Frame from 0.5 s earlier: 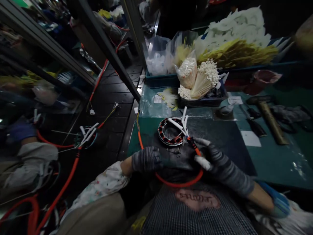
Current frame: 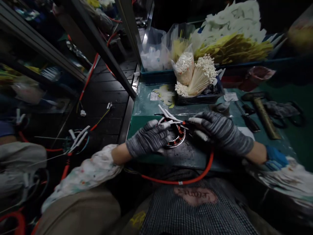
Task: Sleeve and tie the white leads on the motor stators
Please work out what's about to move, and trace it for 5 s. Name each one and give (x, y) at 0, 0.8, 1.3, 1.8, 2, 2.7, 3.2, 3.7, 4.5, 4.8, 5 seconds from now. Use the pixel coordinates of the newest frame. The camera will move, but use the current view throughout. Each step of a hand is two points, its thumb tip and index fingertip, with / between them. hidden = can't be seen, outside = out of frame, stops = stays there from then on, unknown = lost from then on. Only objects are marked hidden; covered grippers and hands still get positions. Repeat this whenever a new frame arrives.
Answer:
curved green circuit board: hidden hidden (197, 140) (222, 151) (222, 141) (183, 124) (181, 127) (180, 128) (192, 120) (198, 115) (198, 116)
curved white insulating piece: hidden hidden hidden hidden hidden hidden hidden hidden (152, 85) (167, 147) (167, 148)
left hand: (166, 146)/(169, 140) (160, 137)/(165, 138) (191, 128)/(192, 122) (196, 137)/(197, 125) (196, 138)/(197, 131) (160, 95)/(162, 92) (160, 91)/(162, 91) unknown
right hand: (193, 131)/(184, 122) (183, 137)/(178, 141) (210, 137)/(202, 130) (213, 153)/(203, 147) (203, 142)/(201, 137) (183, 130)/(178, 126) (179, 134)/(174, 132) (177, 134)/(173, 129) (190, 126)/(184, 121) (200, 117)/(191, 114) (199, 118)/(191, 115)

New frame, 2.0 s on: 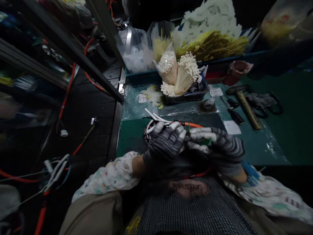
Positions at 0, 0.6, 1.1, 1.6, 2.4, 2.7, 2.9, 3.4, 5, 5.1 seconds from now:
motor stator with white sleeves and orange cable: (160, 134) (157, 134) (158, 133) (158, 134) (160, 133) (160, 134) (161, 134) (159, 133) (168, 146) (170, 146)
curved green circuit board: (208, 141) (171, 126) (167, 130) (168, 130) (179, 122) (184, 116) (184, 117) (155, 141) hidden hidden
curved white insulating piece: hidden hidden hidden hidden (138, 88) (158, 151) (159, 151) hidden hidden hidden
left hand: (186, 139)/(186, 131) (149, 96)/(151, 93) (149, 93)/(150, 92) unknown
right hand: (191, 142)/(188, 138) (170, 133)/(167, 128) (166, 137)/(162, 135) (166, 137)/(161, 132) (177, 128)/(172, 123) (186, 118)/(178, 115) (184, 119)/(178, 116) (158, 140)/(153, 136) (178, 162)/(170, 157) (178, 155)/(171, 144)

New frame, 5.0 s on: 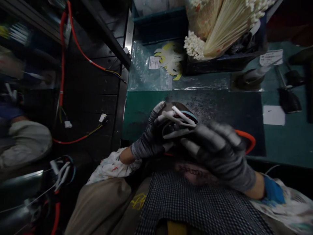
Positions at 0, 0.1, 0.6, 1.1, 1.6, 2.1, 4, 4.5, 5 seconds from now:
motor stator with white sleeves and orange cable: (178, 127) (181, 128) (183, 128) (187, 128) (191, 126) (194, 122) (182, 105) stops
white cable tie: hidden hidden hidden hidden hidden hidden (204, 125) (200, 128) (197, 130)
right hand: (187, 145)/(178, 140) (189, 138)/(183, 126) (187, 138)/(195, 108) (193, 136)/(191, 119) (202, 127)/(201, 106) (198, 129)/(200, 102) (255, 85)/(267, 88) unknown

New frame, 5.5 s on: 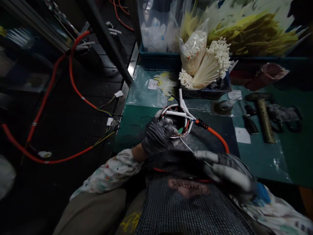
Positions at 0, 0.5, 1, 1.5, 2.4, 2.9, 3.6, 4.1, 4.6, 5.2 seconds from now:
curved green circuit board: (180, 131) (180, 131) (180, 131) (180, 131) (180, 132) (178, 130) (182, 131) (187, 128) (187, 127) hidden
white cable tie: (187, 146) (172, 119) (184, 135) (182, 138) (182, 137) (185, 130) (190, 121) (198, 116) (194, 115) hidden
white cable tie: hidden hidden hidden hidden hidden hidden hidden (214, 115) (187, 146) (178, 143)
left hand: (178, 137)/(176, 133) (181, 137)/(176, 134) (181, 137)/(175, 134) (181, 137)/(176, 133) (182, 135)/(178, 133) (169, 134)/(173, 131) (165, 136)/(164, 132) (175, 139)/(174, 133) stops
right hand: (203, 160)/(188, 153) (175, 124)/(175, 125) (185, 130)/(185, 128) (184, 137)/(180, 137) (182, 148)/(176, 150) (180, 114)/(182, 99) (184, 82)/(185, 77) (227, 92)/(237, 92) (204, 163)/(190, 160) (179, 129)/(176, 124)

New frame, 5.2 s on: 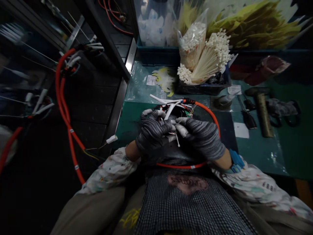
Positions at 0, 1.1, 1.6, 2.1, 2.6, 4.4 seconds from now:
motor stator with white sleeves and orange cable: (173, 119) (176, 120) (175, 118) (175, 117) (180, 131) (200, 123)
curved green circuit board: hidden (187, 123) (184, 125) (184, 123) (186, 140) (198, 134)
white cable tie: hidden (193, 111) (188, 110) (188, 109) (202, 150) (212, 129)
white cable tie: (177, 138) (177, 132) (177, 141) (172, 134) (180, 163) (203, 153)
small white glue bottle: (225, 101) (225, 101) (225, 101) (239, 103) (190, 153) (237, 136)
left hand: (173, 133)/(173, 128) (173, 131)/(173, 130) (154, 131)/(156, 124) (182, 109)/(180, 101) (183, 132)/(186, 119) (222, 111)/(204, 109)
right hand: (178, 124)/(175, 119) (173, 148)/(170, 147) (234, 101)/(233, 98) (238, 102)/(240, 102) (187, 157)/(186, 146) (235, 137)/(230, 130)

